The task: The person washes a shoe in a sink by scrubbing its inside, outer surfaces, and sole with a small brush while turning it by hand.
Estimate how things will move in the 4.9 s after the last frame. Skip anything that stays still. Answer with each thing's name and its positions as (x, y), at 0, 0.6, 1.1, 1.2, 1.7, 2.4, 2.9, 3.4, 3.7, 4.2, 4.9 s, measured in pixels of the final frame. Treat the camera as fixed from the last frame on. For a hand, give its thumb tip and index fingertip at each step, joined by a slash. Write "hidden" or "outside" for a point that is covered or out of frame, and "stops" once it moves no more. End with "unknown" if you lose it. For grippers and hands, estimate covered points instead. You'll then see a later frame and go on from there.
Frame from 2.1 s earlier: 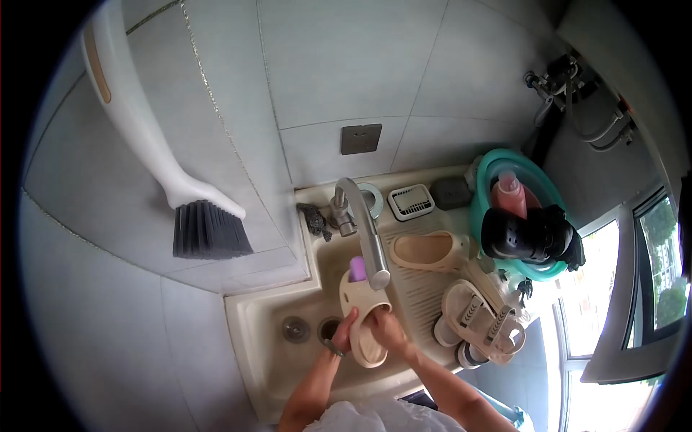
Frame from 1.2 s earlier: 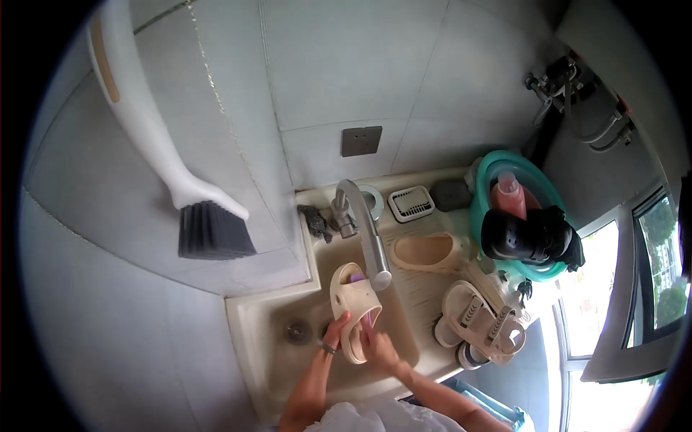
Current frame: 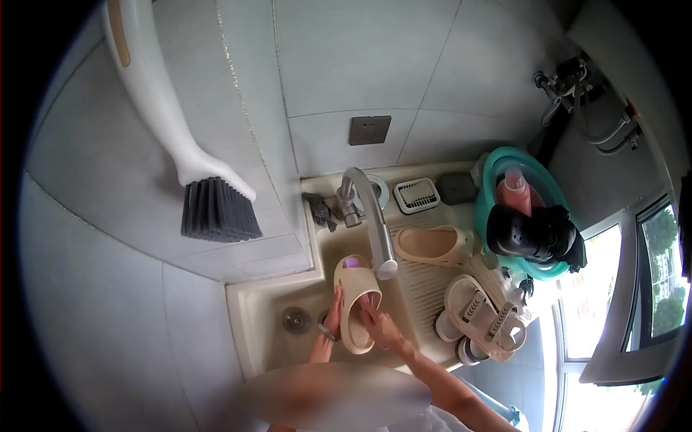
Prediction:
beige slide sandal: (357, 303) (364, 300) (357, 307) (362, 310) (345, 298) (344, 304) (339, 309) (355, 310) (346, 297) (342, 309) (347, 322)
small purple scrub brush: (358, 283) (378, 310) (369, 307) (371, 280) (363, 306) (356, 292) (367, 271) (372, 274) (362, 289) (369, 295) (363, 292)
left hand: (338, 289)/(363, 289) (351, 288)/(369, 288) (364, 301)/(348, 280) (371, 305)/(356, 283) (360, 310)/(336, 281) (356, 310)/(339, 284) (359, 322)/(328, 294) (350, 303)/(336, 290) (347, 295)/(334, 296) (342, 312)/(330, 311) (345, 309)/(336, 307)
right hand: (365, 317)/(361, 301) (378, 327)/(374, 322) (385, 334)/(381, 318) (378, 313)/(373, 295) (372, 325)/(368, 310) (364, 317)/(360, 304) (365, 291)/(373, 278) (365, 290)/(363, 278) (369, 314)/(370, 296) (372, 309)/(373, 298) (367, 308)/(367, 294)

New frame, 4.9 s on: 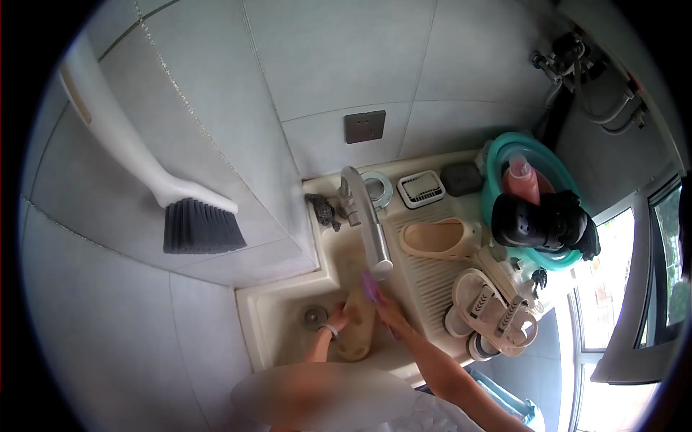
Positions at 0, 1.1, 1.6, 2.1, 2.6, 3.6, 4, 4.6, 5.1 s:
beige slide sandal: (358, 320) (367, 314) (361, 311) (369, 315) (368, 312) (366, 315) (367, 310) (373, 317) (365, 318)
small purple scrub brush: (372, 289) (373, 292) (369, 295) (378, 276) (353, 305) (372, 286) (351, 300) (379, 282) (372, 279)
left hand: (355, 307)/(347, 305) (365, 308)/(358, 291) (355, 301)/(340, 283) (356, 303)/(349, 288) (346, 301)/(355, 299) (341, 298)/(347, 289) (344, 300)/(354, 294) (347, 299)/(361, 293) (342, 297)/(355, 295)
right hand: (376, 305)/(377, 291) (379, 314)/(375, 299) (379, 316)/(377, 312) (380, 302)/(382, 299) (365, 320)/(360, 308) (376, 314)/(375, 305) (360, 316)/(356, 303) (385, 303)/(382, 298) (381, 293)/(380, 284)

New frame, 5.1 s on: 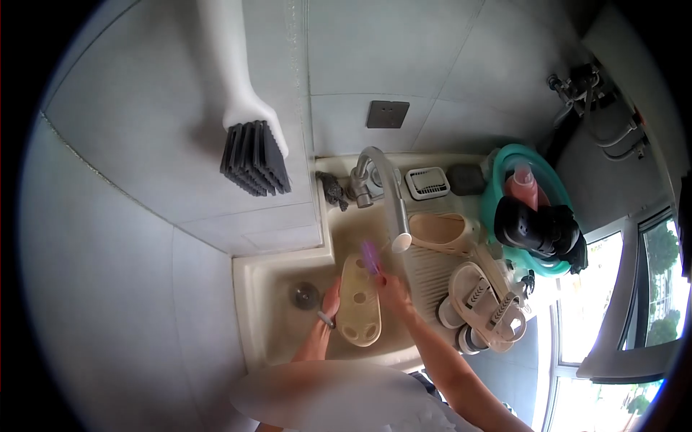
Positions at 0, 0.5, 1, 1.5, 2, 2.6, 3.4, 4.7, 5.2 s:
beige slide sandal: (360, 301) (357, 296) (348, 279) (337, 281) (344, 281) (345, 275) (351, 276) (369, 284) (370, 289)
small purple scrub brush: (372, 262) (385, 288) (389, 249) (391, 270) (368, 280) (375, 256) (386, 259) (376, 245) (396, 276)
left hand: (340, 278)/(352, 278) (340, 279)/(355, 279) (329, 277)/(346, 270) (342, 275)/(355, 269) (347, 268)/(365, 265) (352, 258)/(366, 255) (346, 263)/(369, 255) (364, 286)/(356, 276) (373, 285)/(370, 260)
right hand: (379, 277)/(378, 269) (384, 309)/(394, 287) (402, 257)/(390, 276) (402, 299)/(397, 279) (375, 301)/(372, 286) (380, 276)/(380, 262) (391, 285)/(392, 269) (375, 269)/(383, 250) (395, 294)/(403, 274)

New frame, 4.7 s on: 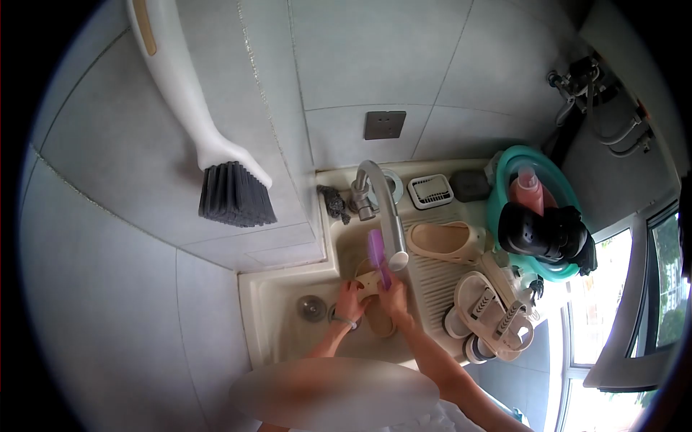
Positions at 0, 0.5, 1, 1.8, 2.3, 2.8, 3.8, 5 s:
small purple scrub brush: (379, 257) (400, 288) (393, 298) (366, 285) (403, 290) (389, 287) (380, 291) (385, 279)
left hand: (370, 298)/(362, 288) (378, 296)/(375, 272) (364, 275)/(365, 280) (344, 272)/(347, 281) (370, 258)/(378, 263) (361, 299)/(357, 287) (363, 321)/(346, 288) (370, 314)/(367, 291)
right hand: (380, 281)/(387, 262) (399, 306)/(407, 286) (399, 324)/(400, 307) (376, 294)/(374, 288) (400, 308)/(405, 287) (385, 298)/(382, 295) (377, 302)/(376, 301) (386, 307)/(387, 301)

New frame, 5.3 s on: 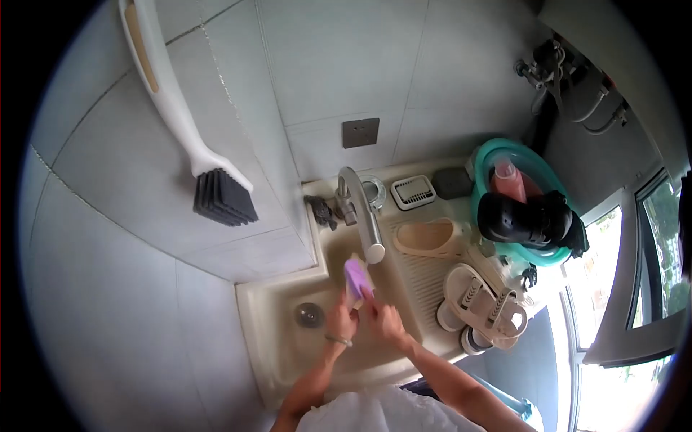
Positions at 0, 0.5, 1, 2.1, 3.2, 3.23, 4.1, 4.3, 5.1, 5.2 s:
beige slide sandal: (355, 289) (366, 299) (363, 313) (370, 302) (342, 307) (340, 309) (351, 284) (360, 275) (352, 280) (347, 294)
small purple scrub brush: (358, 282) (380, 268) (364, 279) (376, 274) (360, 285) (362, 291) (369, 308) (379, 278) (365, 277) (365, 283)
left hand: (353, 311)/(346, 291) (357, 324)/(349, 301) (360, 296)/(359, 282) (368, 283)/(366, 269) (337, 324)/(334, 306) (336, 325)/(333, 307) (356, 291)/(345, 275) (370, 274)/(361, 262) (348, 274)/(343, 265) (350, 292)/(333, 279)
right hand: (369, 306)/(364, 292) (380, 272)/(379, 270) (368, 294)/(367, 289) (383, 283)/(381, 271) (363, 301)/(365, 302) (364, 303)/(365, 303) (380, 328)/(376, 313) (380, 305)/(381, 290) (364, 285)/(363, 281) (366, 292)/(364, 289)

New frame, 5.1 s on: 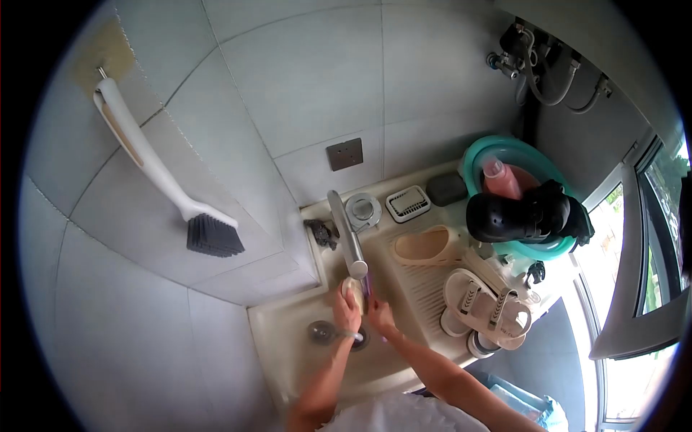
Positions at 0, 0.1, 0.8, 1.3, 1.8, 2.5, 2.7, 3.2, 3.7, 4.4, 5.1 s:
beige slide sandal: (354, 296) (351, 309) (349, 317) (357, 329) (364, 331) (360, 320) (367, 322) (365, 318) (379, 320) (353, 299) (358, 318)
small purple scrub brush: (369, 292) (369, 297) (358, 322) (359, 316) (361, 310) (366, 305) (375, 290) (364, 298) (383, 289) (386, 286) (368, 310)
left hand: (349, 290)/(344, 282) (353, 308)/(337, 296) (348, 331)/(333, 319) (356, 339)/(339, 330) (353, 305)/(364, 303) (352, 307)/(342, 298) (358, 311)/(351, 299) (354, 307)/(344, 295) (365, 307)/(366, 301) (361, 312)/(345, 298) (347, 303)/(364, 300)
right hand: (368, 300)/(368, 296) (372, 306)/(369, 303) (362, 334)/(365, 336) (367, 313)/(369, 312) (363, 325)/(364, 327) (373, 319)/(371, 309) (378, 304)/(377, 292) (368, 320)/(365, 306) (386, 307)/(386, 306) (388, 294)/(388, 283) (375, 326)/(374, 321)

